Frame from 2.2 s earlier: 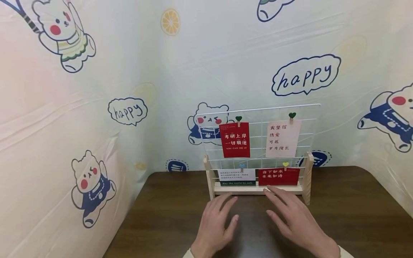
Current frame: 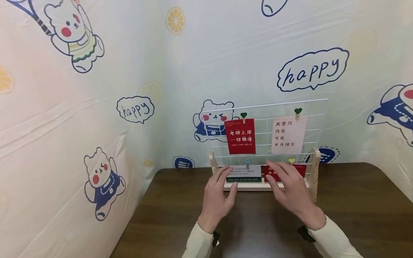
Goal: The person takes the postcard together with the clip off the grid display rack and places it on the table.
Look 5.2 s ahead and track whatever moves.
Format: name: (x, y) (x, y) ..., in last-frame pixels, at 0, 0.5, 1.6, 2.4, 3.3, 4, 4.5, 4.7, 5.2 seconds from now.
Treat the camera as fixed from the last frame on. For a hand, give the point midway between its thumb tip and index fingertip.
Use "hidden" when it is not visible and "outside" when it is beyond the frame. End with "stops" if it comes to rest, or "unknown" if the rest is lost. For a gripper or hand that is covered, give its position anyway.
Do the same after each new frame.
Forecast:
left hand: (230, 176) (230, 169) (231, 153) (230, 145) (226, 140) (225, 138) stops
right hand: (261, 171) (255, 165) (244, 146) (243, 127) (238, 115) (236, 113) stops

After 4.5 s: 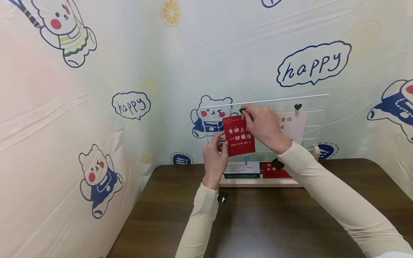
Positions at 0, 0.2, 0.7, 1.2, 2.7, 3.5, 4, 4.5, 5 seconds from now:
red postcard with white text: (239, 135) (239, 136) (238, 135) (235, 139) (219, 176) (210, 194) (206, 201) (199, 209) (194, 218)
green heart clip: (243, 113) (242, 113) (242, 112) (246, 114) (246, 167) (239, 182) (235, 189) (231, 193) (228, 193)
left hand: (221, 136) (221, 136) (219, 135) (216, 139) (201, 173) (193, 191) (189, 198) (182, 207) (176, 216)
right hand: (235, 110) (236, 110) (236, 107) (241, 112) (241, 165) (235, 180) (230, 188) (226, 191) (224, 190)

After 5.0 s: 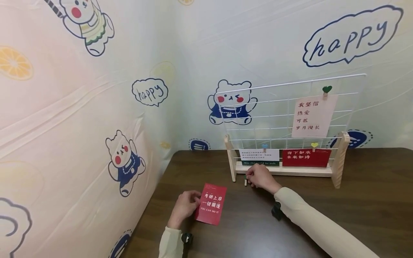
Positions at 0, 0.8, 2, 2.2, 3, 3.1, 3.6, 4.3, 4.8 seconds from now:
left hand: (195, 200) (190, 204) (194, 187) (198, 182) (222, 168) (224, 167) (234, 161) (236, 157) (237, 157)
right hand: (241, 178) (240, 179) (240, 176) (241, 174) (249, 162) (250, 160) (254, 153) (257, 147) (257, 146)

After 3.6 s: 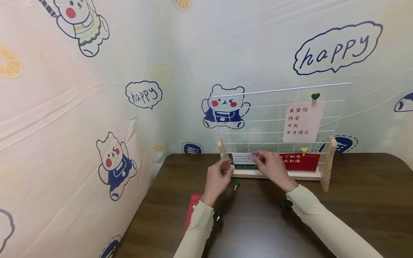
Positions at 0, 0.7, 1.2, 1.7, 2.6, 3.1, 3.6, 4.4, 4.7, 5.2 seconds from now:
white and dark green postcard: (247, 161) (247, 161) (251, 160) (251, 161) (252, 162) (252, 163) (250, 164) (247, 169) (245, 172) (243, 180)
left hand: (227, 164) (229, 160) (230, 160) (228, 161) (228, 161) (228, 161) (227, 162) (222, 166) (221, 169) (217, 175)
right hand: (246, 156) (249, 150) (250, 149) (250, 149) (251, 150) (251, 150) (251, 149) (251, 151) (253, 152) (254, 155)

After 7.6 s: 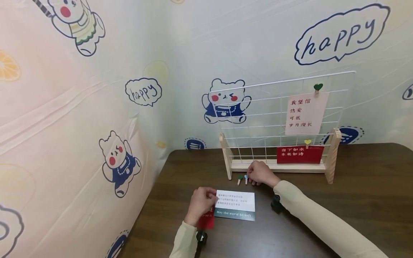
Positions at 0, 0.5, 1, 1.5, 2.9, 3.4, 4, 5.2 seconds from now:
white and dark green postcard: (235, 205) (235, 206) (246, 208) stops
left hand: (210, 197) (210, 197) (210, 192) (220, 172) (268, 135) (280, 126) (283, 122) (288, 125)
right hand: (242, 177) (243, 177) (243, 171) (246, 162) (278, 101) (291, 90) (304, 84) (311, 88)

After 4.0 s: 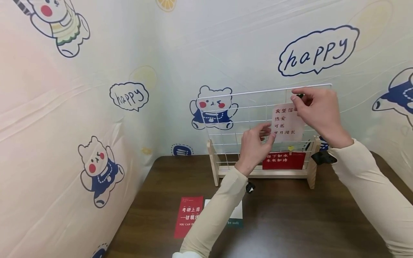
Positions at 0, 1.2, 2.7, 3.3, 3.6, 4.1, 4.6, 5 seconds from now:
pale pink postcard with red text: (288, 123) (292, 124) (280, 156) (275, 174) (272, 182) (269, 193) (266, 199) (266, 204)
green heart clip: (299, 97) (300, 99) (294, 114) (275, 135) (268, 144) (261, 157) (256, 167) (253, 174)
left hand: (268, 129) (273, 131) (260, 158) (255, 174) (253, 183) (250, 193) (248, 199) (248, 204)
right hand: (287, 93) (293, 97) (289, 111) (271, 135) (263, 143) (256, 155) (252, 164) (249, 170)

